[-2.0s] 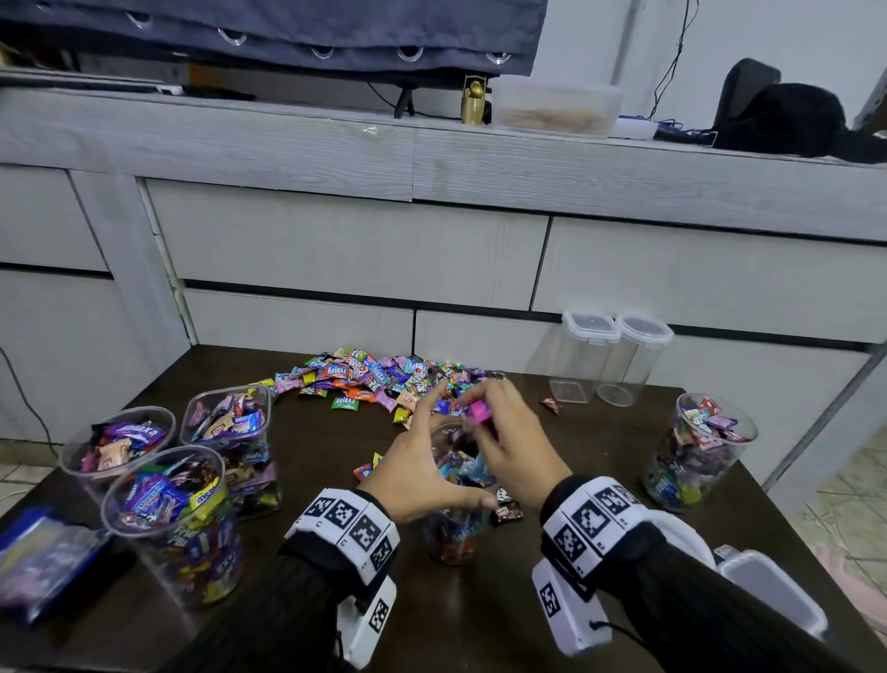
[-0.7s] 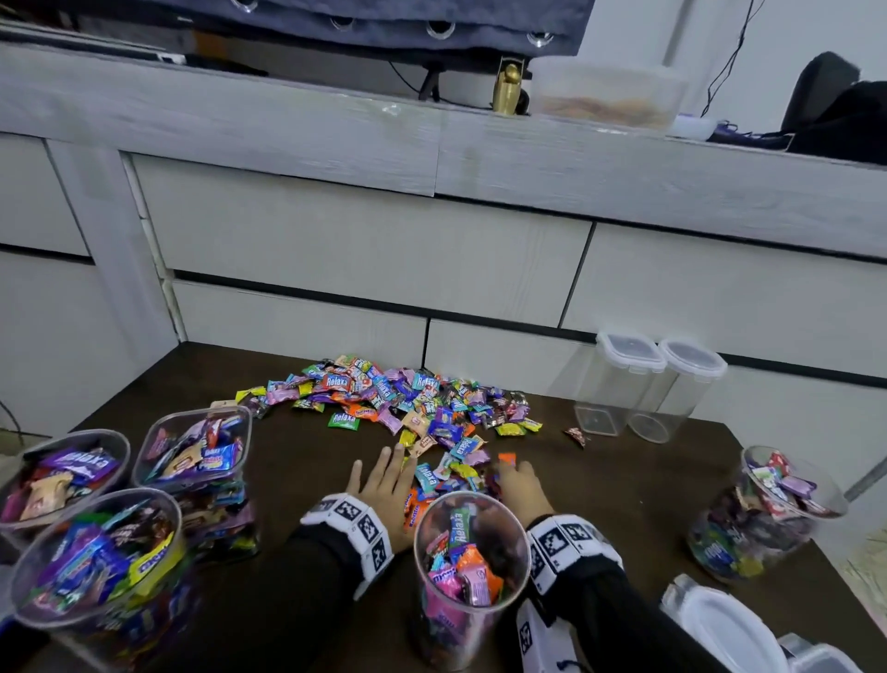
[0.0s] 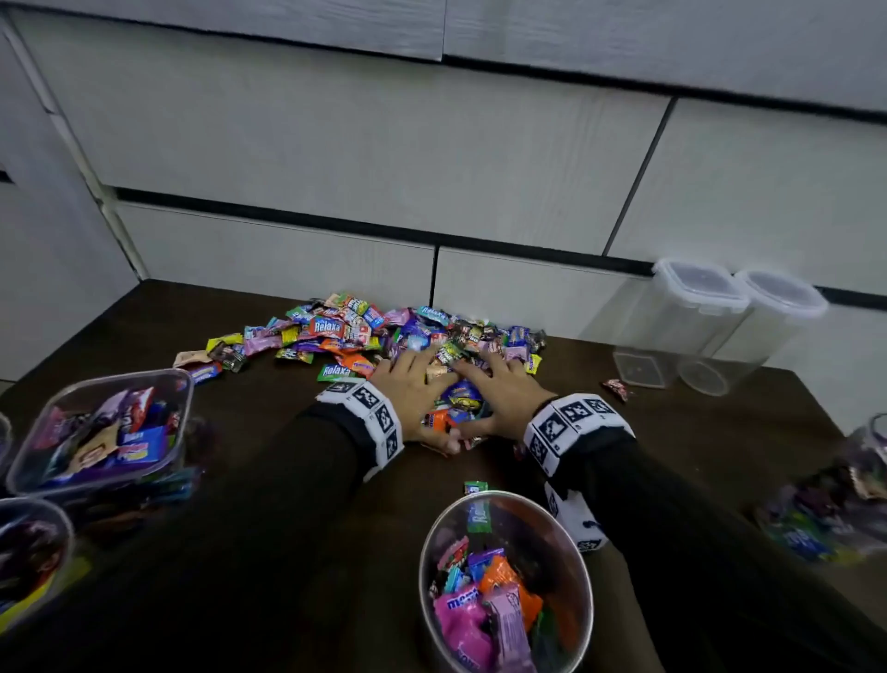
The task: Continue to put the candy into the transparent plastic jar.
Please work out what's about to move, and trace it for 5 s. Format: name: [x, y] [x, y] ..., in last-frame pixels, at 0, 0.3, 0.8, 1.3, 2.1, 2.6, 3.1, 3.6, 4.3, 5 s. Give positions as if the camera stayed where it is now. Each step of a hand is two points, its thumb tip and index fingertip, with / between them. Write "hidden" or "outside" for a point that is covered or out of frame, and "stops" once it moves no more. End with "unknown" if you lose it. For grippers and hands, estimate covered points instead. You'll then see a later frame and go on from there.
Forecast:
round clear plastic jar: [504, 590] [504, 590] [504, 590] [504, 590] [504, 590] [504, 590] [504, 590] [504, 590] [477, 611] [474, 594]
handful of candies with orange wrapper: hidden [437, 404] [425, 423] [404, 403] [555, 554] [556, 591] [527, 610] [496, 639] hidden hidden
handful of blue and yellow candies: hidden [467, 407] [479, 433] [550, 440] [656, 461] [639, 443] [631, 446] [647, 428] [487, 517] [495, 552]
left hand: [453, 448]/[454, 366] [445, 431]/[449, 384] [437, 438]/[427, 413] [437, 392]/[422, 399] [585, 509]/[570, 465] [567, 559]/[554, 505] [538, 581]/[536, 500] [618, 651]/[533, 454] outside/[515, 437] outside/[512, 448]
right hand: [453, 434]/[453, 360] [464, 433]/[461, 379] [477, 452]/[470, 411] [523, 459]/[521, 425] [594, 471]/[590, 427] [587, 463]/[593, 389] [581, 467]/[589, 386] [573, 448]/[571, 390] [478, 547]/[448, 438] [498, 599]/[479, 476]

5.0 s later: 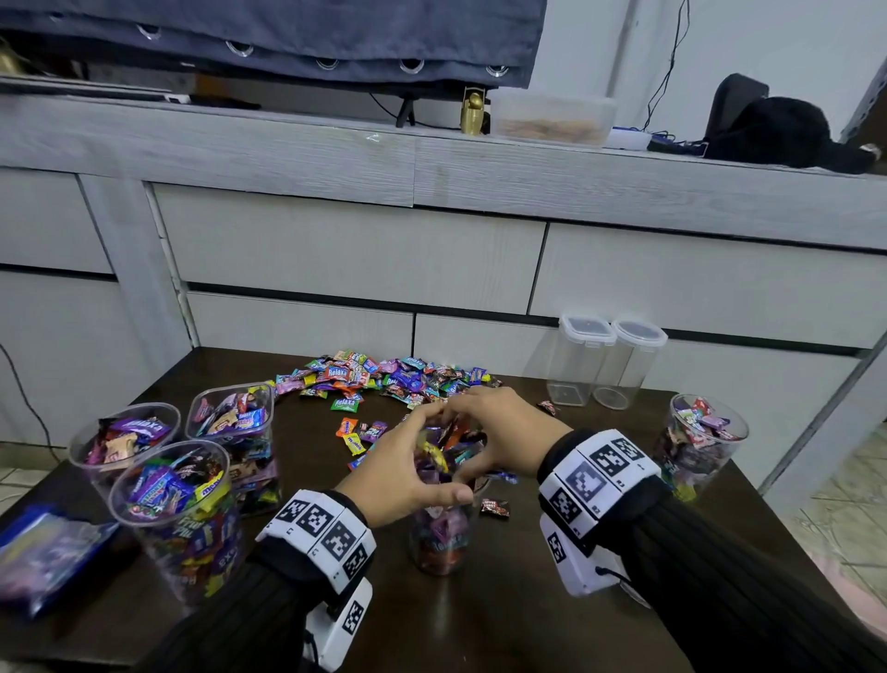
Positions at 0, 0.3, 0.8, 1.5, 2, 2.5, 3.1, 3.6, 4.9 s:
handful of blue and yellow candies: [446, 447] [447, 467] stops
dark brown wrapped candy: [495, 509] [495, 509] [495, 509] [495, 509] [495, 509] [490, 509] hidden hidden [510, 550]
left hand: [478, 492]/[456, 404] [480, 499]/[457, 407] [470, 508]/[446, 403] [466, 511]/[448, 411] [456, 521]/[447, 430] stops
right hand: [451, 480]/[440, 423] [462, 455]/[459, 424] [430, 427]/[433, 415] [455, 470]/[443, 438] [491, 433]/[487, 420] [481, 511]/[517, 476] [460, 466]/[463, 439] [468, 506]/[456, 485] [481, 392]/[497, 387]

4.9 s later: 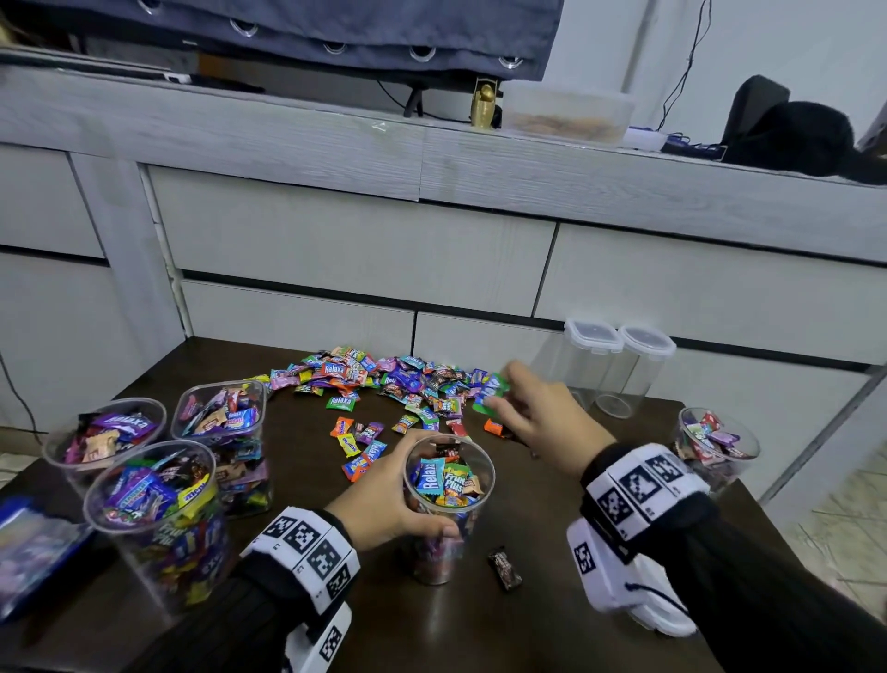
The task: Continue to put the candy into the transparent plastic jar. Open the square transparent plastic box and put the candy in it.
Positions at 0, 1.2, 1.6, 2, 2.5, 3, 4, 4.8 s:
round clear plastic jar: [445, 511] [442, 517] [441, 524] [439, 513] [547, 472] [615, 431] [632, 436] [632, 436]
square clear plastic box: [583, 369] [583, 369] [583, 369] [583, 369] [583, 369] [583, 369] [550, 374] [429, 552]
square clip-on lid: [593, 336] [593, 336] [593, 336] [593, 336] [593, 336] [593, 336] [554, 327] [437, 493]
left hand: [458, 533]/[450, 439] [459, 528]/[447, 436] [463, 528]/[448, 437] [447, 559]/[442, 467] [415, 558]/[419, 507] [420, 548]/[421, 510] [416, 529]/[419, 491] [439, 565]/[439, 449]
right hand: [484, 400]/[502, 396] [445, 468]/[433, 460] [437, 469]/[417, 460] [418, 519]/[429, 424] [536, 464]/[548, 402] [618, 372]/[637, 372] [538, 355]/[576, 317] [450, 551]/[436, 465]

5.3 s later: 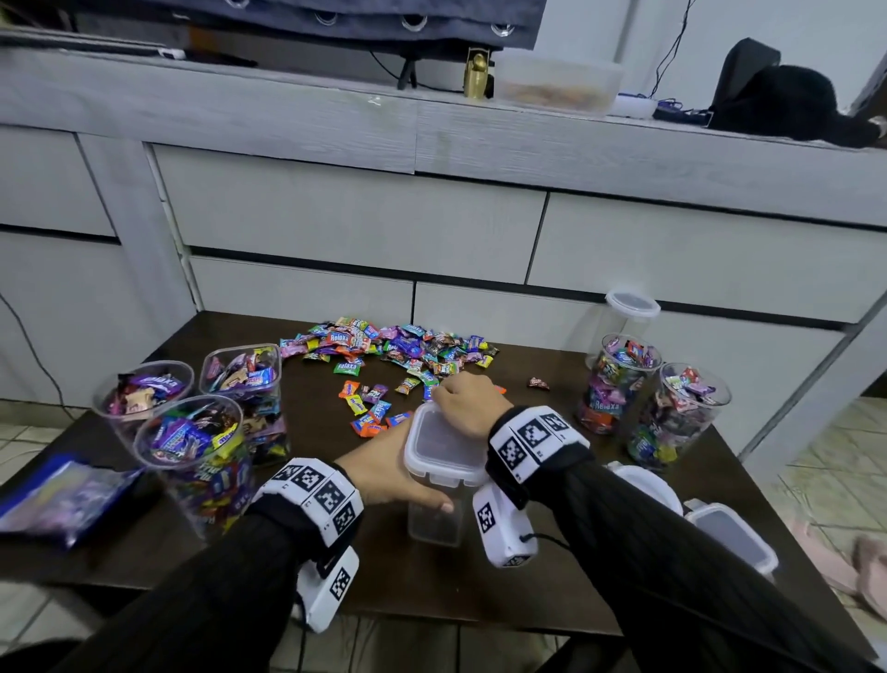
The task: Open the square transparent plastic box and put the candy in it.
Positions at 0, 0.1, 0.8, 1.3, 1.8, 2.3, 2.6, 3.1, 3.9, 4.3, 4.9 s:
square clear plastic box: [439, 500] [439, 499] [435, 478] [429, 473] [436, 477] [430, 468] [434, 470] [433, 472] [436, 474] [431, 486] [437, 459]
square clip-on lid: [446, 447] [445, 445] [441, 423] [435, 420] [443, 425] [433, 415] [440, 418] [440, 420] [443, 423] [421, 426] [674, 449]
left hand: [446, 505]/[455, 423] [445, 505]/[454, 423] [449, 477]/[429, 402] [450, 474]/[422, 395] [451, 478]/[433, 403] [454, 465]/[406, 392] [451, 465]/[420, 394] [441, 475]/[440, 417] [442, 478]/[446, 418] [441, 483]/[446, 425] [445, 482]/[438, 417]
right hand: [440, 383]/[455, 411] [441, 383]/[446, 413] [443, 386]/[470, 414] [426, 382]/[462, 410] [441, 388]/[479, 429] [438, 410]/[468, 415] [453, 393]/[461, 393] [449, 390]/[456, 429] [453, 399]/[477, 384] [403, 458]/[399, 387] [644, 469]/[678, 426]

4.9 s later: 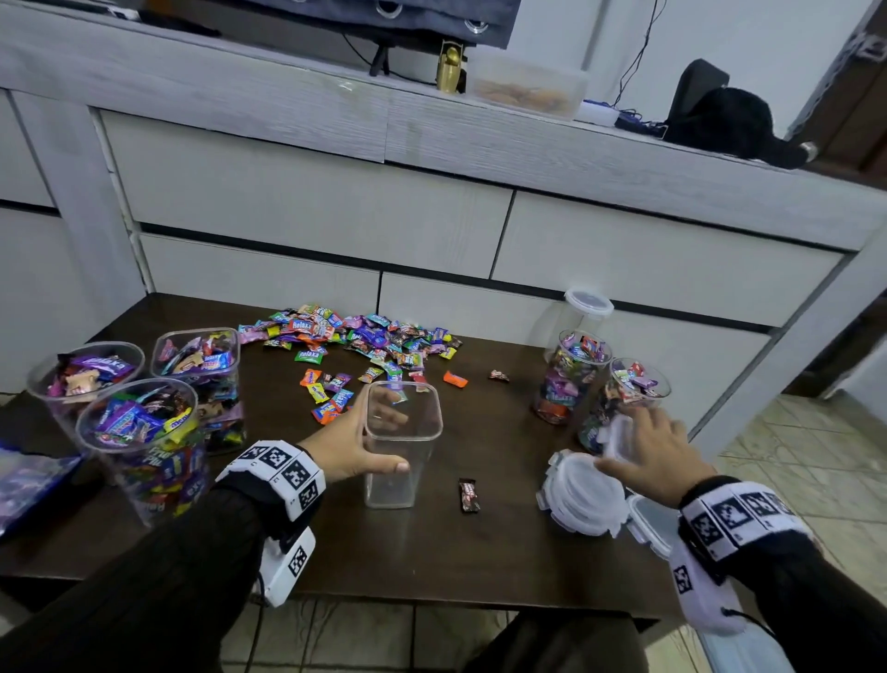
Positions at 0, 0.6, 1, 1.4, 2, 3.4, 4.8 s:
square clear plastic box: [398, 447] [398, 461] [409, 473] stops
square clip-on lid: [619, 438] [650, 514] [678, 517] stops
pile of colorful wrapped candies: [355, 337] [355, 337] [355, 337] [355, 337] [355, 337] [378, 344] [388, 342]
left hand: [404, 468]/[399, 405] [405, 492]/[399, 415] [368, 403]/[368, 402] [364, 426]/[342, 395] [301, 336]/[238, 329] [377, 339]/[361, 328] [372, 341]/[367, 340]
right hand: [591, 455]/[623, 415] [622, 530]/[659, 471] [487, 474]/[500, 445] [439, 447]/[442, 432] [445, 363]/[480, 354] [379, 368]/[391, 336] [422, 368]/[416, 356]

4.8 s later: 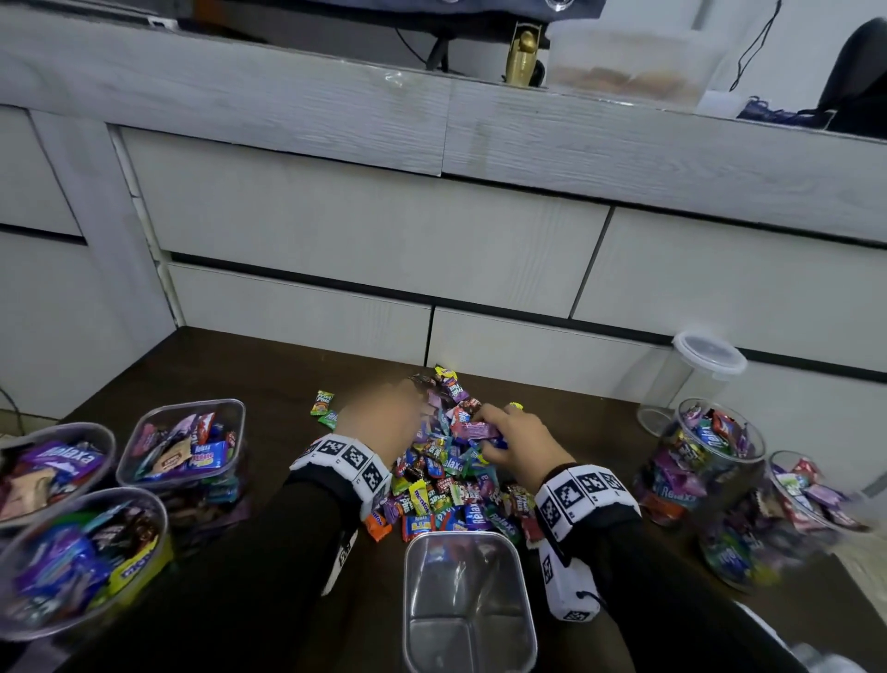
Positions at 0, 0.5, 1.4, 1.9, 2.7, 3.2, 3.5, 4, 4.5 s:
square clear plastic box: [467, 605] [467, 605] [467, 605] [467, 605] [467, 605] [467, 605] [467, 605] [478, 574] [473, 587]
pile of colorful wrapped candies: [443, 465] [422, 460] stops
handful of candies with red and white wrapper: [419, 407] [404, 380] [546, 551] [534, 591] [518, 590] outside stops
handful of candies with purple wrapper: [482, 432] [513, 449] [559, 480] [559, 489] [565, 477] [559, 464] [564, 464] [513, 446] [472, 505]
left hand: [419, 403]/[413, 399] [429, 362]/[422, 367] [549, 472]/[543, 473] [553, 510]/[543, 506] [519, 551]/[532, 547] [540, 585]/[537, 557] [522, 579]/[542, 539] [488, 610]/[485, 446] [487, 600]/[489, 461]
right hand: [483, 441]/[475, 422] [511, 468]/[506, 451] [538, 498]/[532, 482] [537, 504]/[540, 495] [548, 492]/[552, 482] [552, 477]/[551, 460] [556, 478]/[555, 459] [497, 460]/[500, 451] [468, 515]/[462, 481]

